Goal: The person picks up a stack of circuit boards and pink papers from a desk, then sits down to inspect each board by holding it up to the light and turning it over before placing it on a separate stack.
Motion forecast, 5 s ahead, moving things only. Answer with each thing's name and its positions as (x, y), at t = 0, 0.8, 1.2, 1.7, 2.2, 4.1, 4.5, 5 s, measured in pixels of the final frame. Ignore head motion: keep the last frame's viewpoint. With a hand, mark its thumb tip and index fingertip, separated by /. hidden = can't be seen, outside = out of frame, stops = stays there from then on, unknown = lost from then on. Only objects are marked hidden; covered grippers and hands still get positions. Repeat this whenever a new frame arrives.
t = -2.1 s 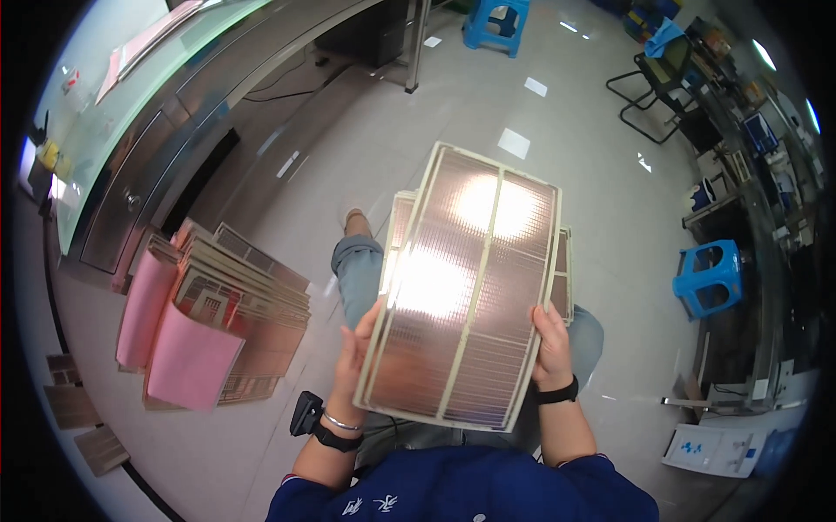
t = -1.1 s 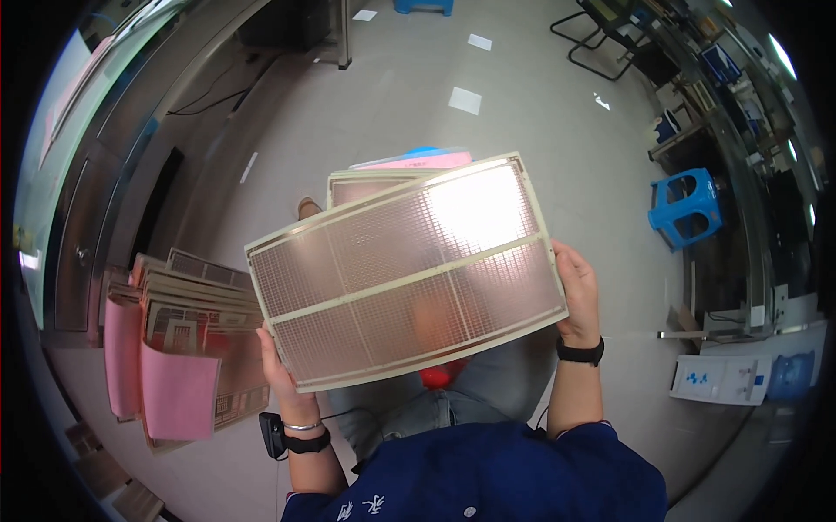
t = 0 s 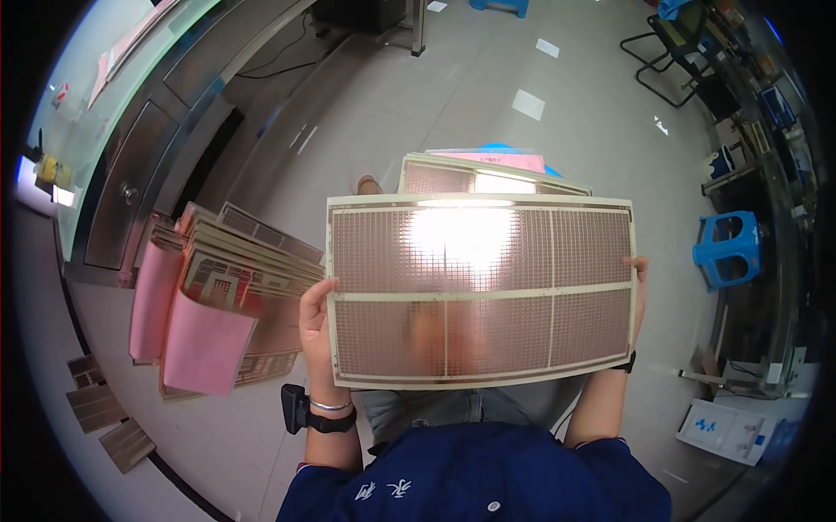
copper circuit board with cream border: (483, 295) (463, 301) (368, 234) (306, 323) (288, 319) (278, 324) stops
copper circuit board with cream border: (490, 183) (490, 183) (490, 183) (490, 183) (490, 183) (468, 243) (463, 277) (475, 292)
left hand: (339, 307)/(329, 285) (299, 300)/(298, 271) (422, 350)/(416, 312) (329, 349)/(334, 340) (289, 341)/(297, 330) (369, 295)/(384, 274) (332, 293)/(350, 278) (343, 306)/(338, 288)
right hand: (624, 265)/(625, 259) (613, 252)/(599, 242) (499, 253)/(481, 237) (410, 323)/(396, 287) (503, 256)/(495, 229) (579, 264)/(571, 249) (628, 257)/(612, 239) (625, 259)/(625, 247)

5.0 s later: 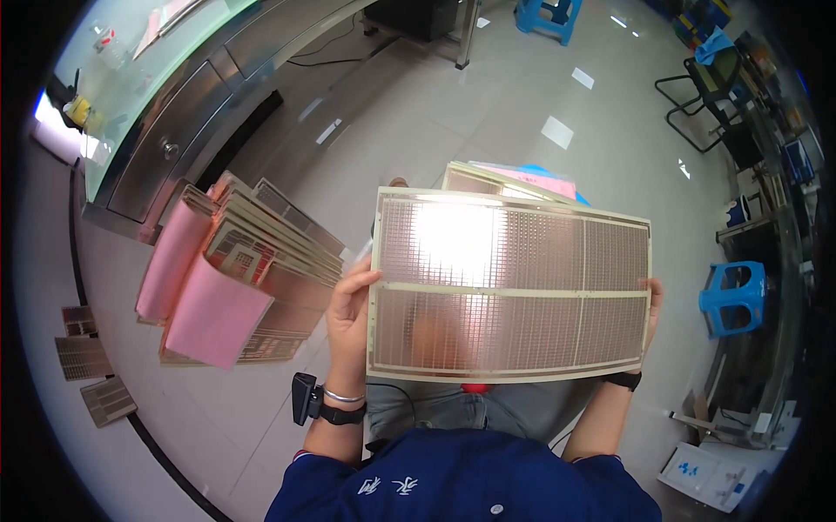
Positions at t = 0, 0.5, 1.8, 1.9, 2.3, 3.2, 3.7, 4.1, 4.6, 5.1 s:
copper circuit board with cream border: (516, 292) (505, 282) (526, 246) (526, 250) (511, 271) (510, 298) (505, 292) (494, 274) (491, 295) (442, 304)
left hand: (376, 294)/(375, 276) (346, 279)/(354, 251) (419, 312)/(441, 294) (418, 307)/(431, 290) (360, 294)/(382, 279) (356, 292)/(352, 275) (336, 287)/(340, 265) (342, 276)/(358, 260) (367, 291)/(366, 274) (338, 289)/(332, 257)
right hand: (639, 289)/(640, 278) (635, 291)/(631, 270) (558, 305)/(549, 284) (587, 304)/(576, 284) (648, 301)/(634, 277) (627, 293)/(629, 281) (627, 290)/(626, 267) (619, 290)/(610, 274) (640, 285)/(642, 284) (620, 286)/(604, 269)

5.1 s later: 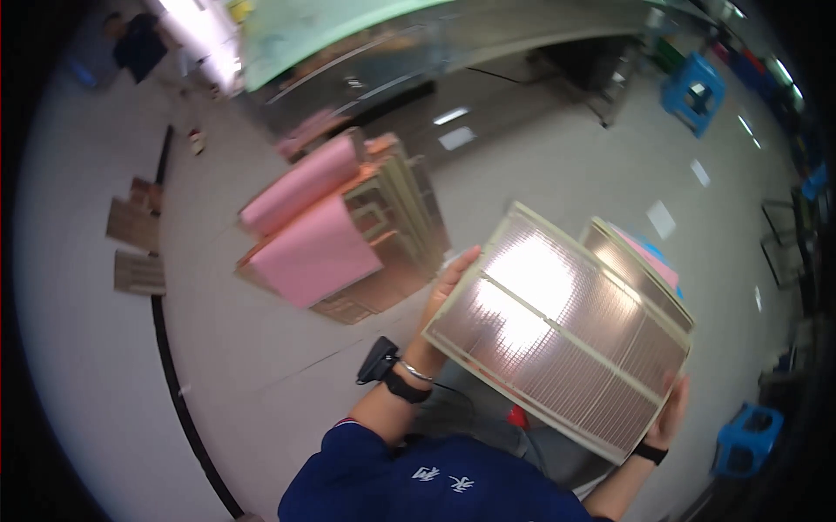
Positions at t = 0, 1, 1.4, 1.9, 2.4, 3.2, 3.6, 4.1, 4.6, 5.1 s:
copper circuit board with cream border: (568, 333) (395, 280) (417, 285) stops
copper circuit board with cream border: (634, 271) (634, 271) (621, 308) (627, 310) (630, 312) (605, 287) (624, 335) (630, 324) (617, 344) (612, 338)
left hand: (472, 284)/(476, 254) (361, 322)/(375, 318) (431, 286)/(442, 278) (553, 288)/(557, 271) (552, 297)/(559, 271) (557, 325)/(561, 304) (540, 321)/(562, 317) (531, 314)/(545, 301) (519, 302)/(548, 307) (502, 286)/(533, 291)
right hand: (683, 377)/(676, 358) (594, 353)/(594, 328) (668, 363)/(679, 345) (652, 377)/(666, 358) (681, 385)/(695, 373) (656, 380)/(649, 357) (659, 374)/(653, 353) (690, 392)/(693, 371) (691, 395)/(691, 382) (691, 397)/(689, 383)

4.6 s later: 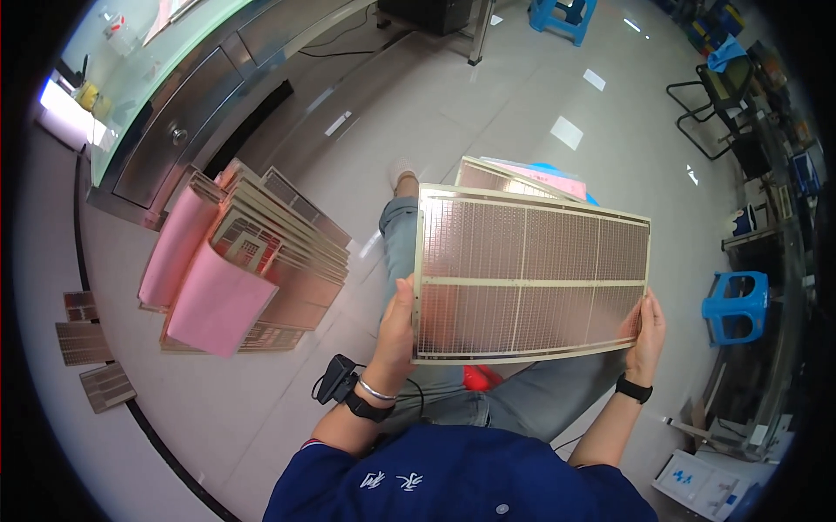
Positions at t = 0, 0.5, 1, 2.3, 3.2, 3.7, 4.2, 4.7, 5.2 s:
copper circuit board with cream border: (533, 282) (523, 279) (522, 276) (484, 215) (549, 248) (532, 270) (518, 264) (526, 262) (518, 268)
left hand: (398, 280)/(439, 271) (378, 270)/(416, 261) (342, 264)/(374, 250) (412, 292)/(434, 261) (458, 307)/(474, 286) (403, 278)/(441, 272) (371, 266)/(405, 259) (353, 260)/(380, 251) (344, 273)/(363, 269)
right hand: (648, 300)/(643, 286) (648, 303)/(641, 289) (644, 309)/(637, 288) (586, 302)/(579, 279) (595, 298)/(590, 280) (660, 300)/(651, 282) (651, 299)/(640, 282) (646, 304)/(634, 288) (646, 313)/(640, 298)

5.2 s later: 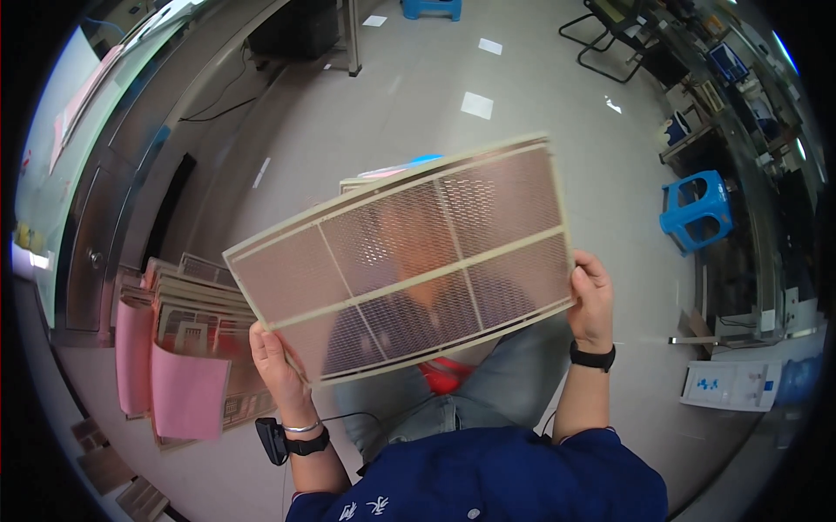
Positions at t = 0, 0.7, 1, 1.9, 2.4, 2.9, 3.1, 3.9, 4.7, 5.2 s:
copper circuit board with cream border: (411, 278) (437, 309) (439, 304) (437, 301) (435, 306) (434, 309) (438, 307) (419, 283) (419, 296) (380, 311)
left hand: (263, 335)/(279, 325) (301, 331)/(284, 297) (275, 325)/(293, 297) (278, 324)/(294, 301) (274, 327)/(291, 300) (281, 330)/(299, 305) (296, 326)/(317, 299) (298, 314)/(307, 289) (288, 322)/(280, 316) (264, 333)/(248, 316)
right hand: (579, 270)/(568, 256) (582, 248)/(580, 234) (579, 249)/(580, 225) (571, 244)/(555, 233) (589, 248)/(564, 238) (592, 246)/(571, 238) (600, 244)/(576, 237) (604, 241)/(592, 226) (591, 256)/(595, 247) (542, 249)/(522, 224)

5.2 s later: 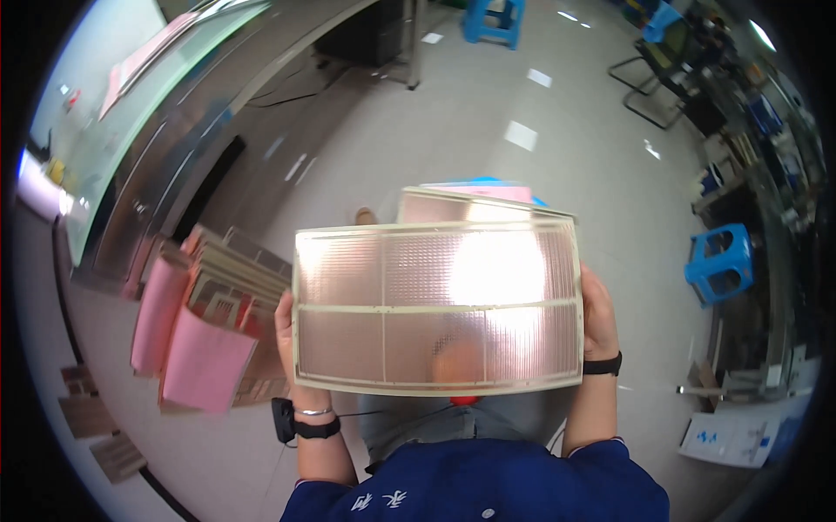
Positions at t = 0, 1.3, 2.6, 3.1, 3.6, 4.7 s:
copper circuit board with cream border: (438, 308) (288, 339) stops
copper circuit board with cream border: (481, 209) (481, 209) (486, 267) (422, 246) (418, 259) (475, 259)
left hand: (309, 314)/(296, 295) (302, 347)/(304, 338) (358, 297)/(363, 276) (369, 298)/(379, 267) (354, 281)/(374, 264) (374, 292)/(393, 279)
right hand: (584, 275)/(568, 252) (561, 276)/(559, 255) (610, 277)/(606, 262) (532, 300)/(514, 294) (554, 294)/(532, 289) (575, 280)/(564, 258)

